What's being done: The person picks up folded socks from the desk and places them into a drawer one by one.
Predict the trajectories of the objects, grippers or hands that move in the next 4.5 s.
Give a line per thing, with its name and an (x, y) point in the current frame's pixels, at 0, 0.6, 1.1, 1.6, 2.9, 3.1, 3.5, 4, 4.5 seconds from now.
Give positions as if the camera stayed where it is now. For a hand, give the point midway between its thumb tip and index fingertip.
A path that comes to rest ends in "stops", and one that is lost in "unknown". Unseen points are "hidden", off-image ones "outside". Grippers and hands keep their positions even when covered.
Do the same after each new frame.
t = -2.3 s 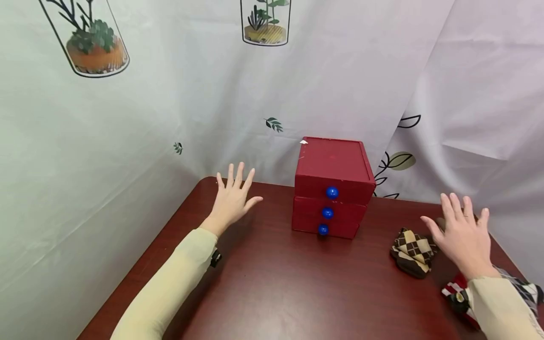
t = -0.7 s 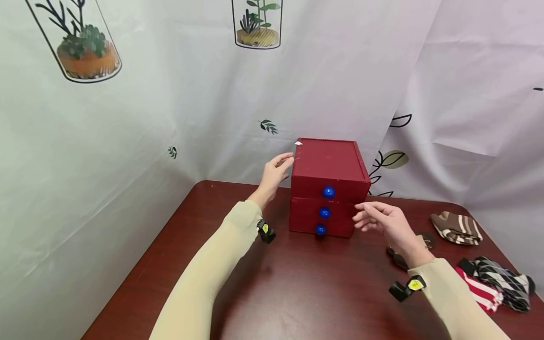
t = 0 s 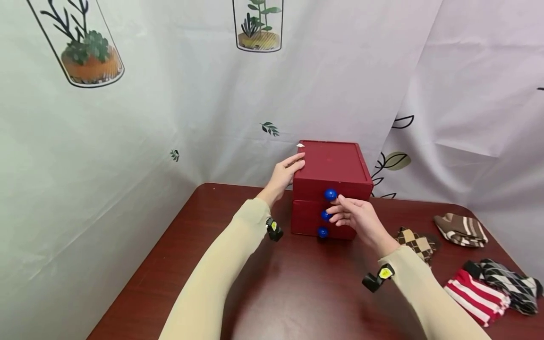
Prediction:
red drawer with blue knob: (331, 192) (331, 192) (331, 195) (332, 204) (335, 222) (335, 225) (335, 230) stops
right hand: (333, 201) (324, 196) (325, 201) (326, 213) (327, 232) (327, 236) (329, 239) (353, 246) (384, 243)

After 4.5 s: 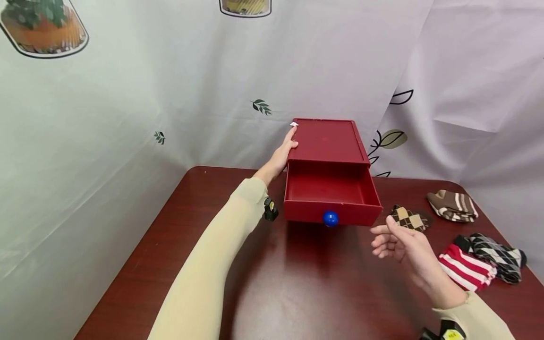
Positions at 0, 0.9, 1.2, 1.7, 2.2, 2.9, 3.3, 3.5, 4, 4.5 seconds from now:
brown and tan argyle socks: (409, 220) (409, 220) (409, 220) (409, 220) (397, 231) (393, 230) (392, 220) (395, 213) (409, 199) (406, 195)
right hand: (380, 228) (435, 205) (431, 205) (417, 208) (409, 220) (408, 220) (411, 208) (419, 200) (439, 184) (445, 175)

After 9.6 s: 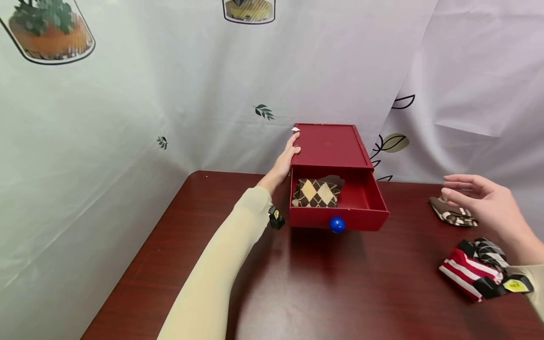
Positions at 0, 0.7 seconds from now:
right hand: (444, 187) (479, 218)

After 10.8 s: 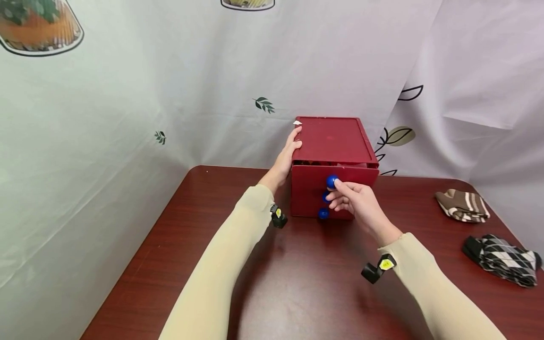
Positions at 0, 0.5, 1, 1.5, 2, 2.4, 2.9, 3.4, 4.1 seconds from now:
red drawer with blue knob: (326, 197) (326, 197) (326, 197) (326, 197) (329, 194) (329, 195) (329, 200) (330, 208) (332, 217)
right hand: (331, 187) (330, 181) (333, 187) (330, 201) (322, 201) (321, 200) (322, 207) (324, 217) (326, 226)

